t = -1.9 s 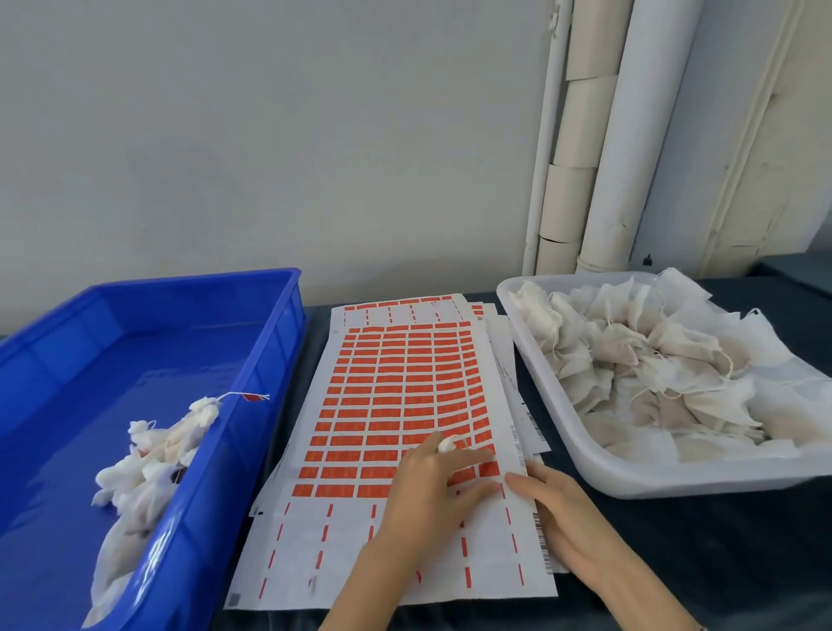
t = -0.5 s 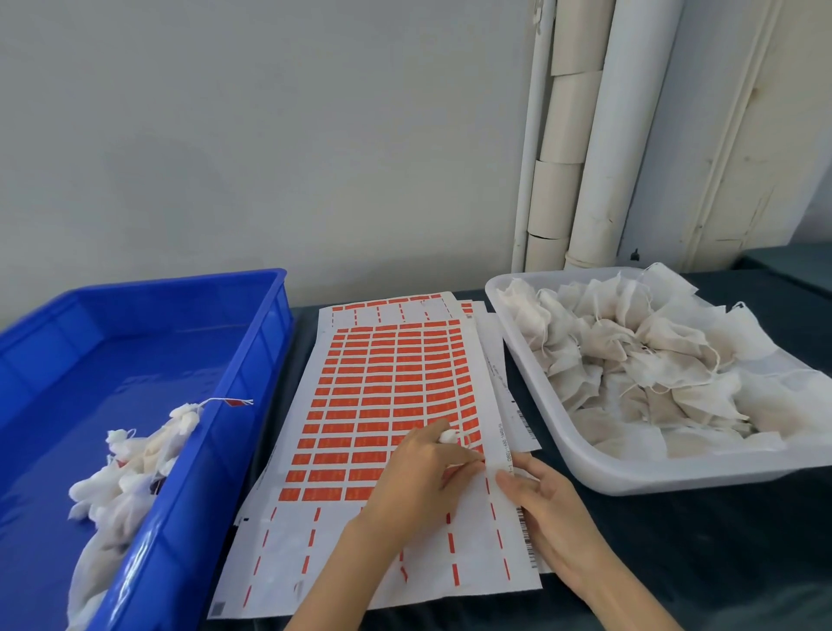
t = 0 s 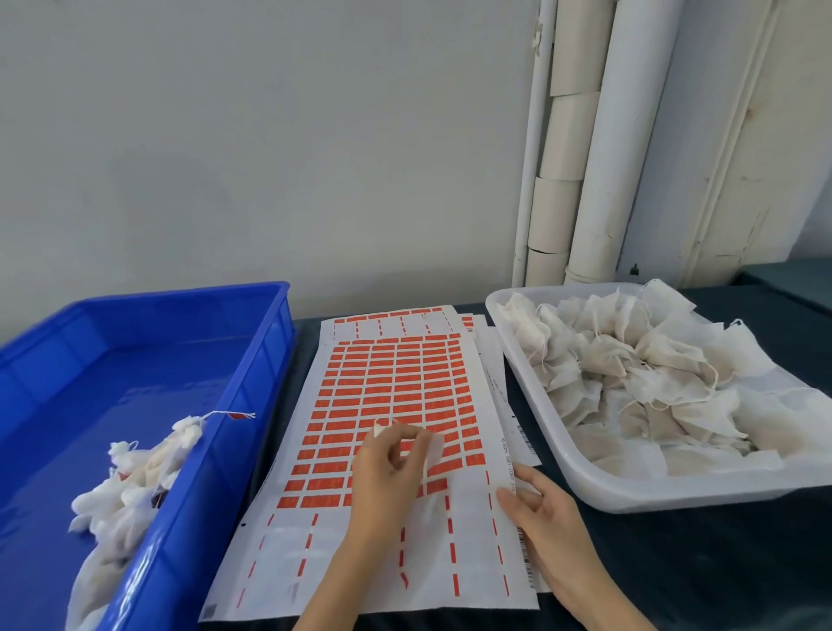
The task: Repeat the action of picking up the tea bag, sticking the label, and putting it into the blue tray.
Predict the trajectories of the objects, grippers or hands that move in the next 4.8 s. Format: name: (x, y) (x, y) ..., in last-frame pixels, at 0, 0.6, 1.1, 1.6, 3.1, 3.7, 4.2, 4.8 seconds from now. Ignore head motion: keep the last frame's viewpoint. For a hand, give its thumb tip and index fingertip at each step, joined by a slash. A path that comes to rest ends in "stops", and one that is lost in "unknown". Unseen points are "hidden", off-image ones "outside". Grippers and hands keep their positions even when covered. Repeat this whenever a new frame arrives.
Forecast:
white tea bag: (381, 433) (381, 464) (381, 503) (337, 472) (346, 462) (349, 469) (355, 474) (368, 506)
red sticker label: (433, 449) (444, 462) (418, 505) (462, 442) (408, 438) (412, 443) (419, 446) (423, 461)
left hand: (430, 432)/(431, 429) (425, 447)/(450, 422) (391, 432)/(398, 388) (388, 458)/(388, 456) (397, 425)/(393, 434) (398, 430)/(398, 446) (404, 436)/(404, 448) (409, 445)/(412, 463)
right hand: (489, 493)/(493, 464) (442, 452)/(448, 418) (414, 483)/(387, 474) (457, 435)/(445, 432) (435, 433)/(422, 409) (429, 442)/(429, 418) (425, 437)/(427, 423) (431, 447)/(425, 433)

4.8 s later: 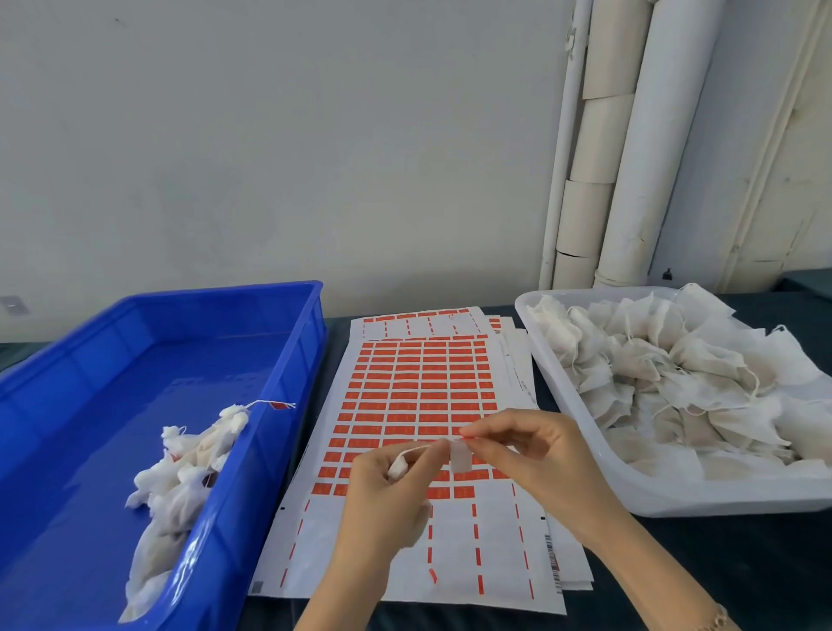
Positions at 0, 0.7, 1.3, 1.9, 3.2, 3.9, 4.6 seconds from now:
white tea bag: (407, 494) (412, 508) (407, 508) (227, 512) (182, 436) stops
red sticker label: (459, 454) (455, 452) (451, 447) hidden (214, 426) stops
left hand: (445, 438)/(448, 456) (443, 437)/(435, 471) (439, 439)/(443, 435) (251, 491)/(259, 451) (447, 365)/(459, 337) (701, 383)/(699, 350) (707, 325)/(696, 340)
right hand: (468, 440)/(462, 427) (471, 458)/(454, 437) (456, 436)/(449, 426) (240, 493)/(227, 478) (433, 388)/(418, 377) (721, 366)/(742, 334) (723, 317)/(729, 319)

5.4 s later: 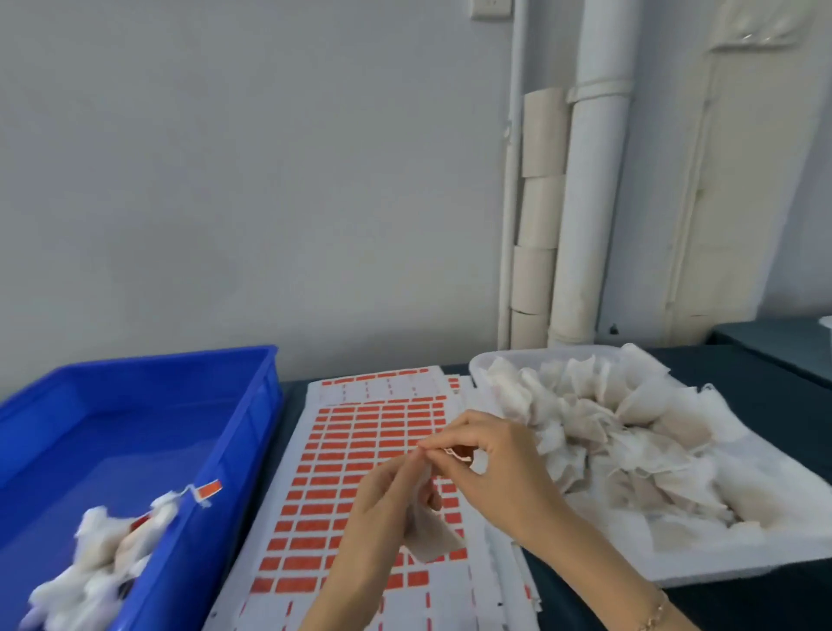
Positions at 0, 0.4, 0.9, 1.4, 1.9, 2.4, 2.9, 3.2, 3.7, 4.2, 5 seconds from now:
white tea bag: (429, 523) (384, 566) (381, 591) (395, 600) (393, 578) (370, 531) (377, 518) (385, 519) (371, 529) (388, 537) (389, 553)
left hand: (427, 445)/(446, 459) (390, 479)/(402, 499) (384, 500)/(394, 514) (394, 514)/(417, 537) (396, 511)/(418, 533) (369, 503)/(388, 479) (390, 514)/(395, 483) (413, 533)/(410, 491) (363, 502)/(383, 483) (393, 513)/(404, 521) (384, 520)/(396, 525)
right hand: (425, 453)/(415, 438) (377, 496)/(371, 470) (386, 465)/(382, 458) (399, 453)/(395, 449) (417, 439)/(417, 427) (417, 511)/(420, 496) (391, 529)/(390, 540) (386, 523)/(384, 543) (409, 503)/(408, 488) (390, 516)/(388, 505) (400, 545)/(392, 545)

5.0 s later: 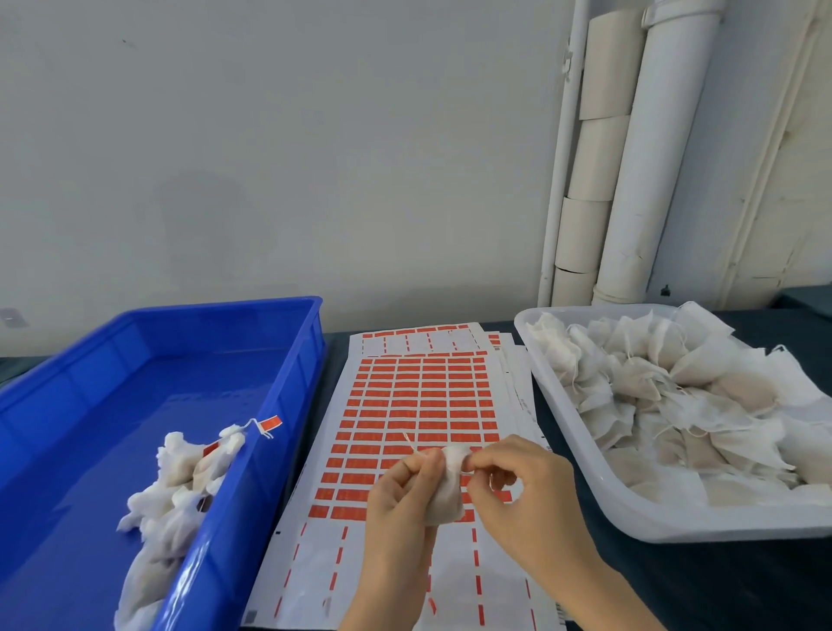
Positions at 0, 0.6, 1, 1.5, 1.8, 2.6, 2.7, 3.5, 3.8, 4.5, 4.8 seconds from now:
white tea bag: (449, 484) (462, 482) (465, 488) (467, 489) (467, 495) (447, 508) (442, 506) (434, 539) (423, 540) (431, 571) (420, 539)
left hand: (445, 454)/(454, 461) (459, 461)/(474, 455) (467, 461)/(469, 449) (467, 455)/(474, 445) (467, 462)/(481, 455) (464, 465)/(468, 460) (457, 462)/(464, 457) (443, 466)/(454, 478) (426, 484)/(433, 496) (422, 514)/(444, 492) (453, 512)/(457, 485)
right hand: (459, 478)/(454, 477) (464, 461)/(466, 445) (471, 476)/(469, 451) (480, 475)/(479, 448) (470, 485)/(469, 460) (450, 473)/(458, 475) (452, 462)/(458, 465) (464, 425)/(465, 423) (515, 456)/(500, 439) (482, 514)/(483, 497) (493, 527)/(483, 502)

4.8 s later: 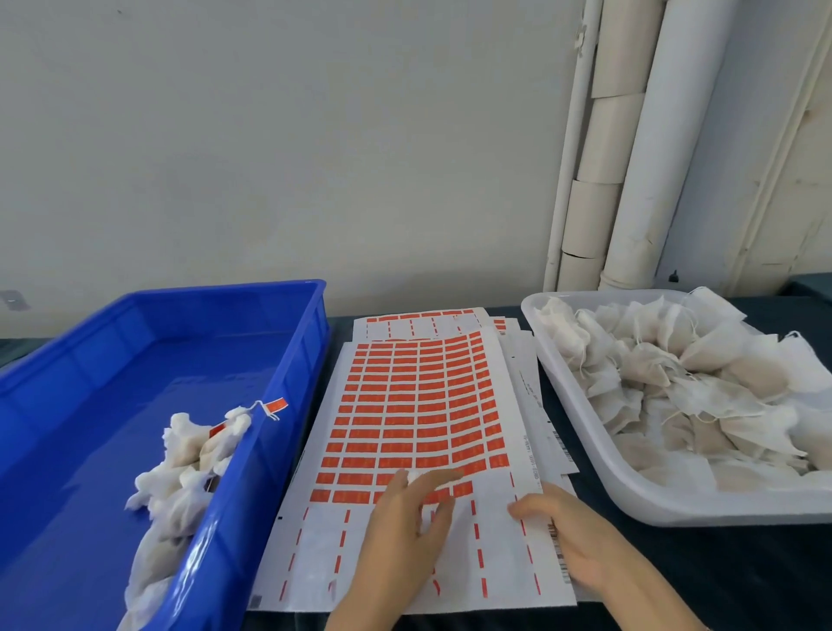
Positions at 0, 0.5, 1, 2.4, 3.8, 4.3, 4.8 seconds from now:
white tea bag: (426, 520) (431, 471) (443, 483) (448, 480) (402, 520) (397, 521) (405, 542)
red sticker label: (463, 489) (463, 489) (471, 488) (472, 488) (489, 474) (473, 506) (473, 522)
left hand: (459, 494)/(463, 469) (479, 495)/(472, 461) (476, 505)/(477, 466) (481, 500)/(484, 473) (419, 438)/(426, 406) (419, 465)/(431, 451) (426, 468)/(444, 480)
right hand: (499, 509)/(489, 485) (509, 516)/(491, 486) (510, 510)/(486, 491) (505, 505)/(493, 486) (483, 458)/(483, 433) (459, 480)/(428, 482) (451, 490)/(425, 485)

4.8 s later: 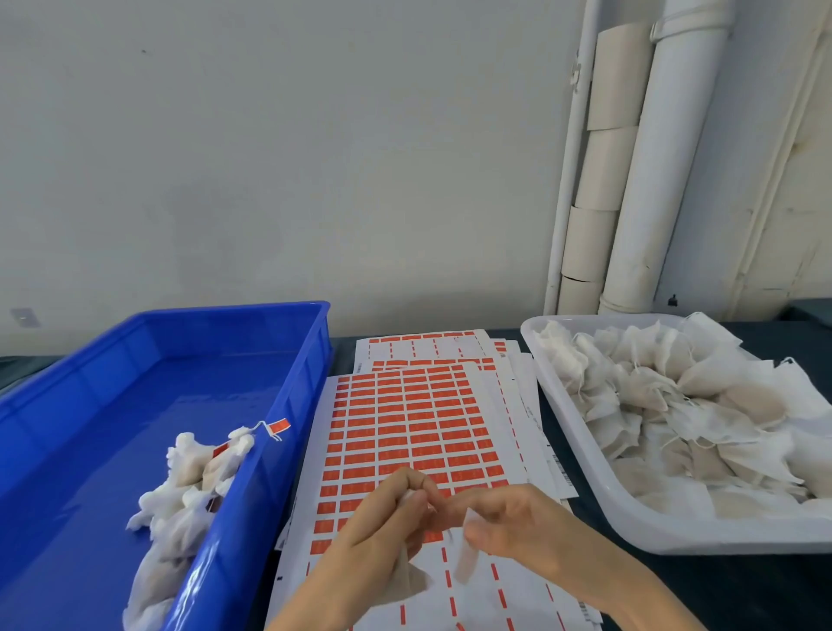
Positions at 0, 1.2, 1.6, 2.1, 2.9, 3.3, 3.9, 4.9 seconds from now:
white tea bag: (403, 566) (405, 516) (401, 520) (390, 525) (396, 559) (394, 569) (302, 567) (201, 436)
red sticker label: (469, 545) (460, 503) (458, 493) (444, 486) (450, 499) (446, 501) (348, 483) (218, 419)
left hand: (424, 491)/(442, 504) (457, 489)/(455, 479) (451, 480)/(449, 485) (436, 480)/(435, 486) (437, 488)/(449, 496) (431, 486)/(438, 511) (323, 497)/(332, 478) (527, 384)/(536, 359)
right hand: (448, 513)/(424, 508) (456, 480)/(459, 474) (459, 477)/(447, 453) (456, 490)/(462, 471) (460, 489)/(453, 471) (456, 520)/(444, 486) (347, 468)/(347, 466) (526, 382)/(521, 366)

